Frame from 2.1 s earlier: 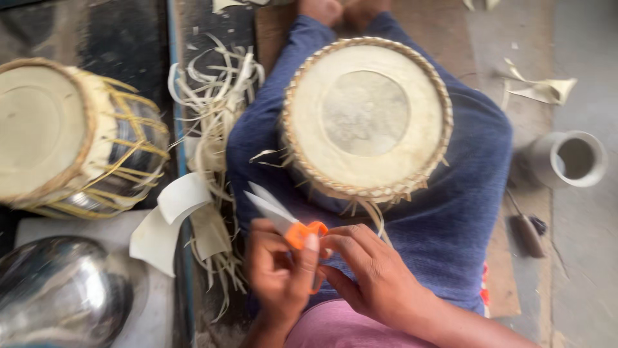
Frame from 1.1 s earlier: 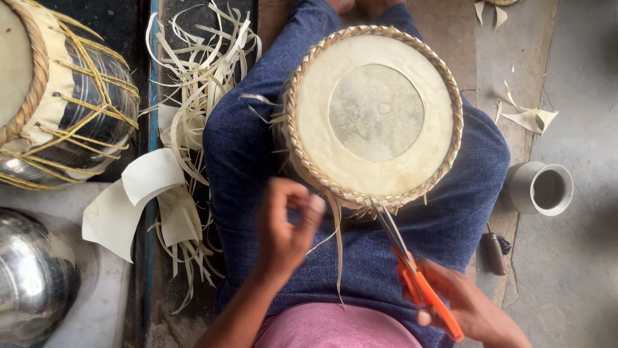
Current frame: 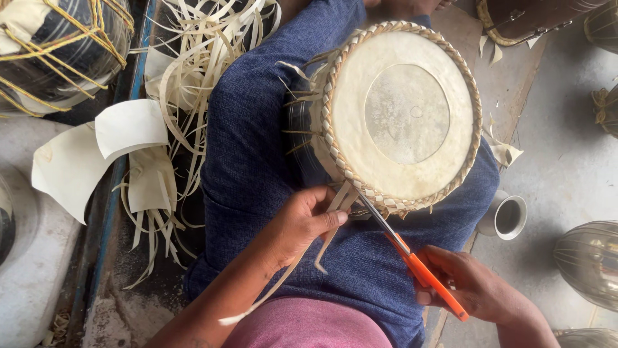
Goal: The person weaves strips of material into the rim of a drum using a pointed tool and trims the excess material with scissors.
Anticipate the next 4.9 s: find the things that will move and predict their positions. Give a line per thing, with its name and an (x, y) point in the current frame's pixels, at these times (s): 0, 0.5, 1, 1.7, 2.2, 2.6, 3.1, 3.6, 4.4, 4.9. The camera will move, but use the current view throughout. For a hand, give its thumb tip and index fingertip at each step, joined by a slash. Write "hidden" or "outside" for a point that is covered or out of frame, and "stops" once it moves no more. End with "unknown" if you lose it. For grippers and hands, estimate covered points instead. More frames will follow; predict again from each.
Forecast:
orange-handled scissors: (407, 254) (417, 250) (402, 239) (417, 259) (398, 260) (398, 250) (399, 248) (405, 240) (407, 234) (401, 228)
long rawhide strip ends: (307, 247) (306, 255) (300, 258) hidden hidden hidden hidden hidden hidden hidden
left hand: (347, 216)/(348, 213) (350, 203)/(351, 213) (343, 205)/(351, 211) (187, 55)/(174, 47) (355, 197)/(351, 199) (347, 197)/(345, 201) (322, 189)/(319, 197) (256, 168)/(252, 172) (286, 167)/(283, 168) (277, 168)/(273, 169)
right hand: (412, 296)/(409, 275) (429, 296)/(425, 274) (400, 275)/(412, 257) (428, 318)/(399, 263) (393, 304)/(410, 286) (388, 287)/(411, 269) (389, 277)/(411, 264) (396, 277)/(409, 255) (400, 272)/(420, 253) (391, 265)/(417, 249)

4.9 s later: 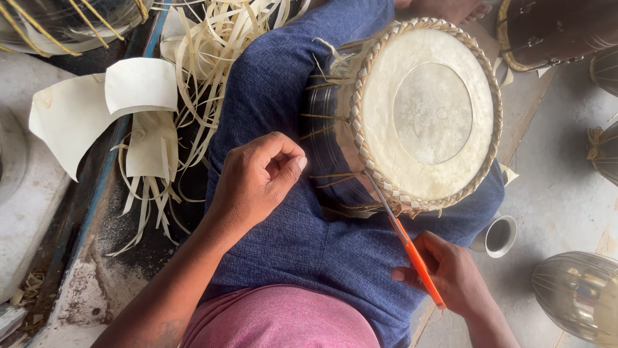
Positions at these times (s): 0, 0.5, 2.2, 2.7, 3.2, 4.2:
orange-handled scissors: (404, 239) (392, 270) (490, 256) (509, 240) (514, 179) (483, 241)
left hand: (303, 158)/(298, 158) (304, 159)/(299, 163) outside outside (391, 14)/(403, 18) (298, 207)/(278, 219)
right hand: (389, 273)/(415, 261) (399, 312)/(392, 273) (456, 251)/(472, 250) (459, 238)/(484, 235) (464, 185)/(473, 183) (441, 276)/(443, 246)

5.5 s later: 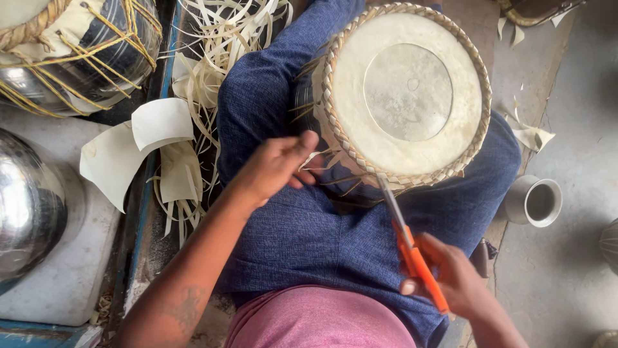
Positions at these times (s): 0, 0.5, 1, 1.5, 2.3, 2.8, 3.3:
orange-handled scissors: (407, 242) (391, 239) (386, 218) (380, 224) (395, 234) (406, 231) (406, 230)
short rawhide strip end: (312, 158) (344, 163) (349, 163) (256, 152) hidden hidden hidden
left hand: (308, 135)/(316, 161) (337, 158)/(337, 171) (344, 168)/(342, 179) (251, 156)/(254, 160) (276, 165)/(271, 168) (359, 163)/(357, 166) (355, 168)/(351, 175)
right hand: (399, 291)/(403, 250) (381, 282)/(391, 257) (376, 257)/(385, 239) (372, 268)/(380, 245) (383, 275)/(395, 256) (390, 268)/(410, 257) (391, 262)/(411, 251)

